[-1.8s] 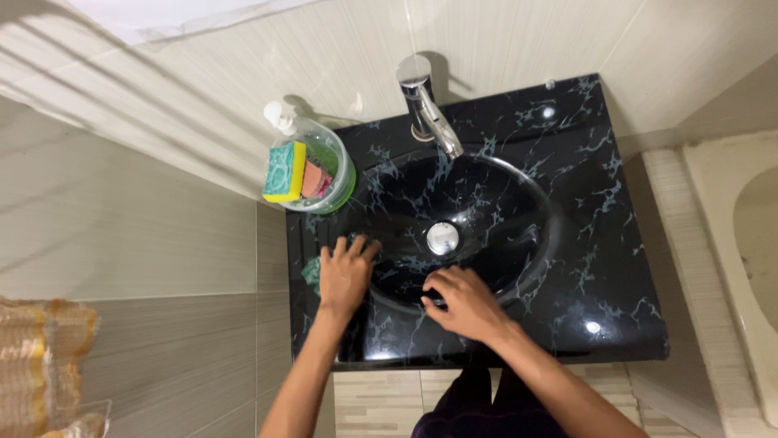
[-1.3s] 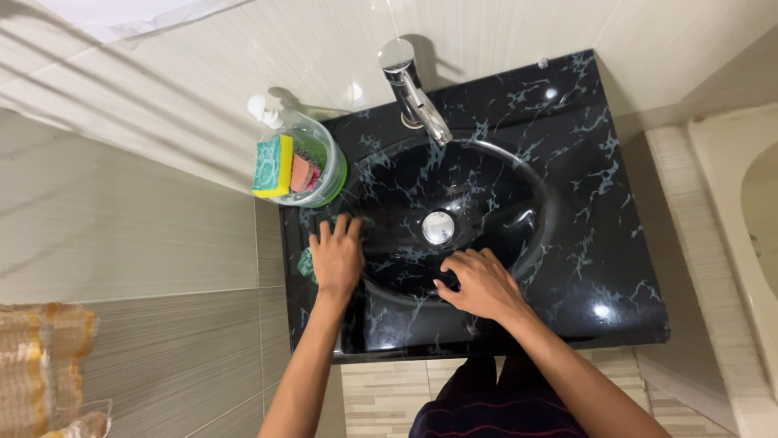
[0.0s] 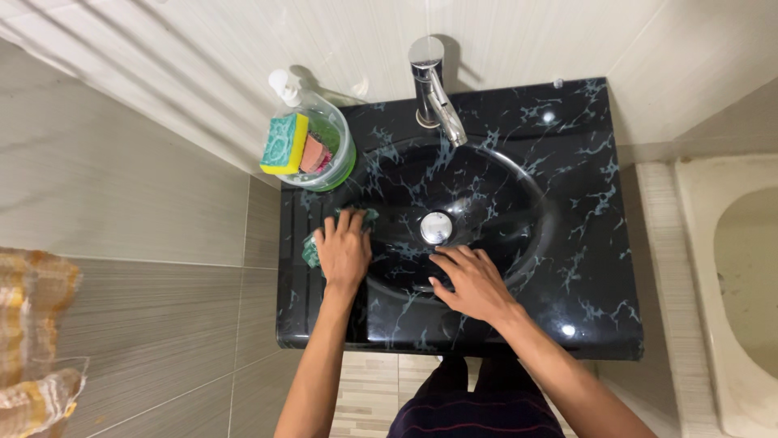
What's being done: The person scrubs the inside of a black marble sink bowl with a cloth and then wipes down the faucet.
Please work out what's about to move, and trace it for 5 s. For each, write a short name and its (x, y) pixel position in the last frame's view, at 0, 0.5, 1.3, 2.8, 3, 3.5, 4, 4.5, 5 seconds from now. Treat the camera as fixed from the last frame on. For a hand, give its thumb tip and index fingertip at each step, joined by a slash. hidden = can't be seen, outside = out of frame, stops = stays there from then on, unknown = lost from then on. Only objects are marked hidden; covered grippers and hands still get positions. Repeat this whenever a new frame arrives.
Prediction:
green checked cloth: (323, 240) (328, 246) (334, 246) (335, 233) (327, 225) (326, 230) (331, 238) (331, 246) (333, 253)
left hand: (367, 232)/(363, 212) (369, 235)/(362, 214) (381, 238)/(380, 218) (377, 243)/(381, 222) (362, 221)/(368, 197) (360, 220)/(362, 195) (370, 228)/(369, 206) (369, 228)/(375, 207) (376, 241)/(375, 229)
right hand: (433, 281)/(433, 257) (433, 283)/(435, 252) (443, 277)/(443, 249) (443, 280)/(448, 270) (442, 280)/(447, 270) (443, 281)/(448, 272) (444, 282)/(447, 273) (446, 281)/(446, 274) (442, 279)/(439, 245)

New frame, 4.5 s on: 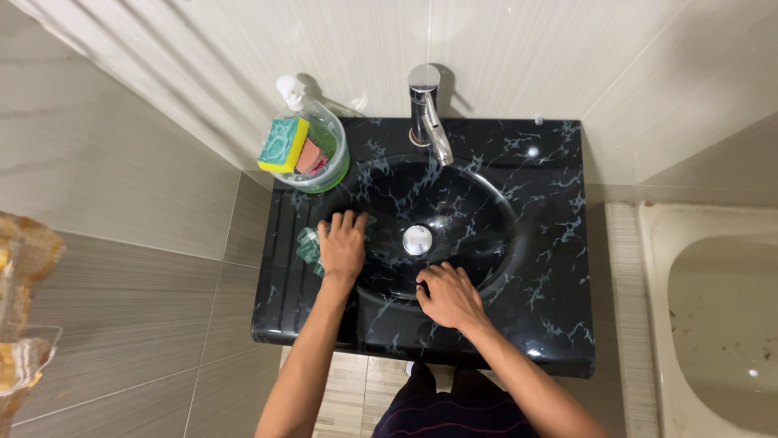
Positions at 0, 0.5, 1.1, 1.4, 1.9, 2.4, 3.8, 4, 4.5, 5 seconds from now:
green checked cloth: (316, 246) (317, 253) (326, 258) (316, 260) (316, 259) (315, 261) (319, 227) (328, 222) (329, 238) (336, 260)
left hand: (355, 234)/(363, 214) (360, 247)/(360, 235) (377, 255)/(370, 244) (368, 259)/(360, 246) (367, 254)/(359, 241) (365, 253)/(358, 243) (359, 229)/(365, 210) (370, 222)/(379, 208) (374, 250)/(375, 236) (384, 271)/(379, 260)
right hand: (422, 291)/(423, 285) (418, 288)/(419, 256) (420, 288)/(422, 260) (419, 287)/(421, 268) (420, 289)/(424, 288) (414, 296)/(424, 283) (425, 306)/(440, 280) stops

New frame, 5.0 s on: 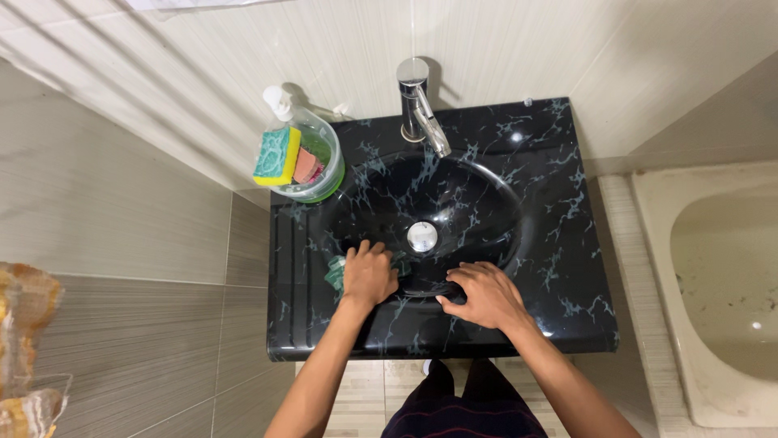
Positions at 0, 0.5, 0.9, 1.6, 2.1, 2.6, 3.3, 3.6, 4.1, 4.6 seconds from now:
green checked cloth: (343, 270) (346, 277) (351, 280) (352, 287) (361, 291) (373, 295) (395, 298) (392, 299) (396, 301) (404, 301)
left hand: (393, 274)/(386, 263) (398, 277)/(390, 265) (404, 281)/(397, 270) (406, 279)/(396, 270) (415, 280)/(406, 264) (417, 273)/(413, 261) (446, 278)/(437, 267) (428, 275)/(422, 264) (438, 272)/(429, 264) (443, 273)/(433, 266)
right hand: (439, 302)/(452, 275) (441, 301)/(452, 275) (442, 301)/(452, 275) (443, 301)/(452, 275) (449, 299)/(451, 281) (473, 280)/(476, 265) (480, 275)/(477, 266) (480, 275)/(479, 263) (488, 268)/(483, 255) (496, 271)/(499, 247)

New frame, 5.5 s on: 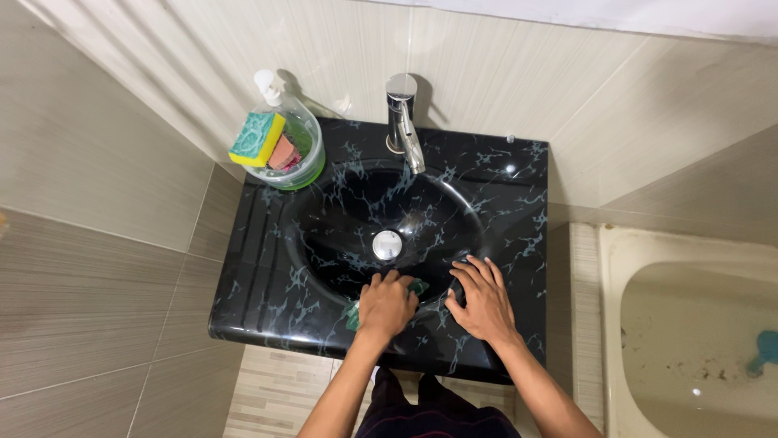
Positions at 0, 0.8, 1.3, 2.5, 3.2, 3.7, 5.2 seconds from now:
green checked cloth: (387, 302) (413, 300) (414, 296) (422, 282) (438, 281) (451, 276) (407, 281)
left hand: (411, 295)/(408, 281) (441, 295)/(438, 276) (438, 289)/(434, 272) (444, 280)/(443, 257) (438, 291)/(442, 272) (450, 287)/(455, 267) (431, 272)/(417, 252)
right hand: (451, 292)/(454, 271) (460, 288)/(458, 262) (459, 289)/(457, 268) (460, 290)/(478, 252) stops

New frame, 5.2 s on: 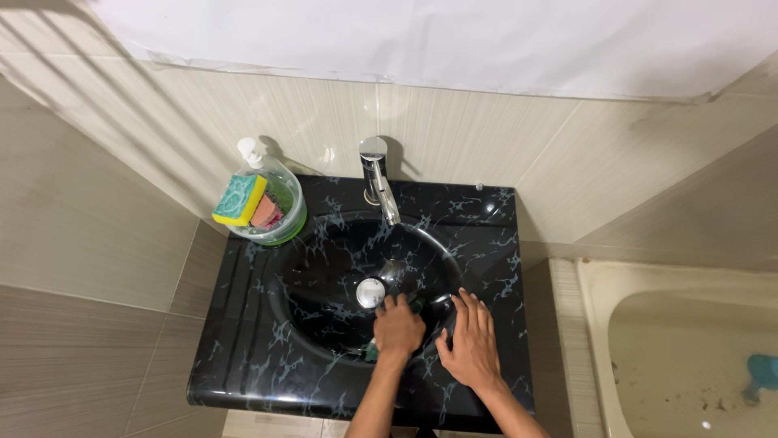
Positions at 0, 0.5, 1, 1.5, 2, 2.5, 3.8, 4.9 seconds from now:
green checked cloth: (394, 328) (413, 313) (436, 305) (438, 288) (435, 286) (430, 287) (437, 271) (450, 281)
left hand: (417, 318)/(402, 299) (418, 319)/(413, 300) (438, 315)/(444, 295) (440, 296)/(441, 276) (441, 293)/(437, 274) (437, 293)/(428, 274) (442, 281)/(435, 262) (390, 315)/(378, 300)
right hand: (445, 332)/(459, 297) (445, 332)/(460, 296) (445, 332)/(458, 299) (446, 331)/(460, 299) (445, 334)/(459, 301) (448, 331)/(459, 304) (447, 333)/(457, 309) (438, 295)/(428, 258)

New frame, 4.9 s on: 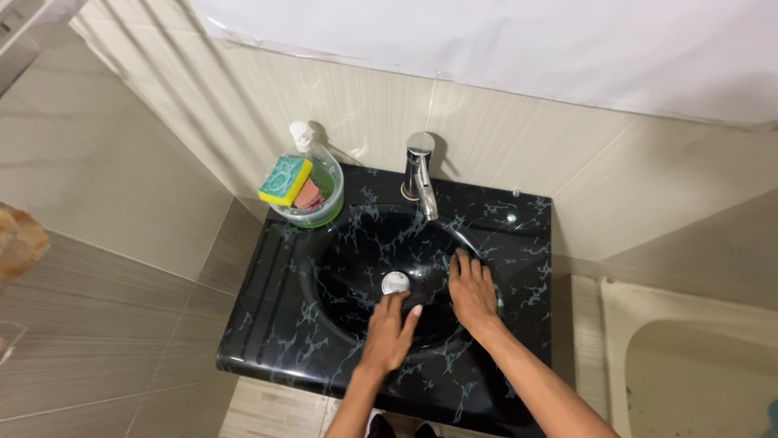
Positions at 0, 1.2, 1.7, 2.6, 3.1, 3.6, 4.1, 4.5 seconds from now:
green checked cloth: (477, 282) (474, 256) (475, 256) (472, 268) (467, 272) (467, 273) (460, 274) (462, 260)
left hand: (417, 306)/(405, 292) (396, 305)/(376, 297) stops
right hand: (462, 295)/(457, 257) (469, 262)/(445, 245) (467, 267)/(444, 254) (464, 285)/(448, 276) (454, 289)/(437, 279) (449, 286)/(430, 278) (444, 285)/(426, 277) (446, 273)/(428, 260)

